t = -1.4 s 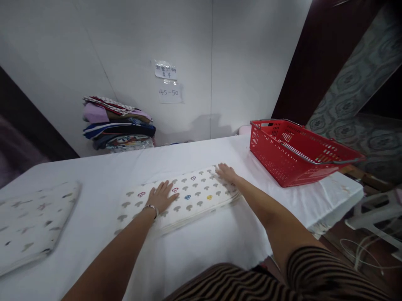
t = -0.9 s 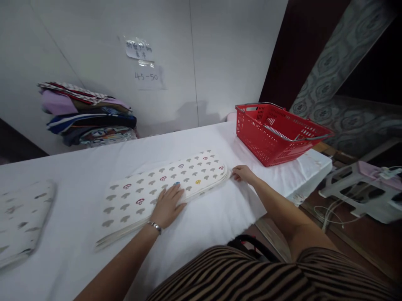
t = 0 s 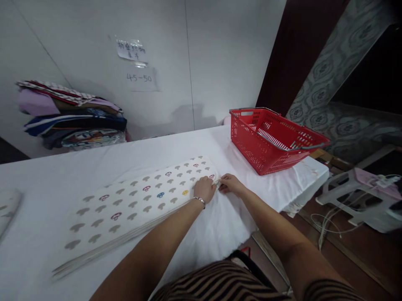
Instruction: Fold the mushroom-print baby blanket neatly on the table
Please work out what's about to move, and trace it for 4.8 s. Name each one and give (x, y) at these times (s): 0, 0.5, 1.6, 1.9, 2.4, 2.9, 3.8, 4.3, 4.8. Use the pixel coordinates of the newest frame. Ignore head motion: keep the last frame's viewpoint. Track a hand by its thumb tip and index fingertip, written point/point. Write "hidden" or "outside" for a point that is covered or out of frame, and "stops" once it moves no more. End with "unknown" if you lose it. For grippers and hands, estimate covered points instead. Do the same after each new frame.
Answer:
left hand: (213, 184)/(212, 185) (216, 188)/(215, 188) (198, 200)/(201, 195) (192, 203)/(195, 198) (186, 205)/(190, 200) (193, 202)/(192, 202) (199, 200)/(197, 202) (199, 200)/(198, 200) (201, 201)/(198, 199)
right hand: (219, 180)/(221, 180) (220, 181)/(221, 177) (216, 183)/(220, 174) (217, 188)/(211, 182) (213, 190)/(210, 191) (212, 194)/(210, 193) stops

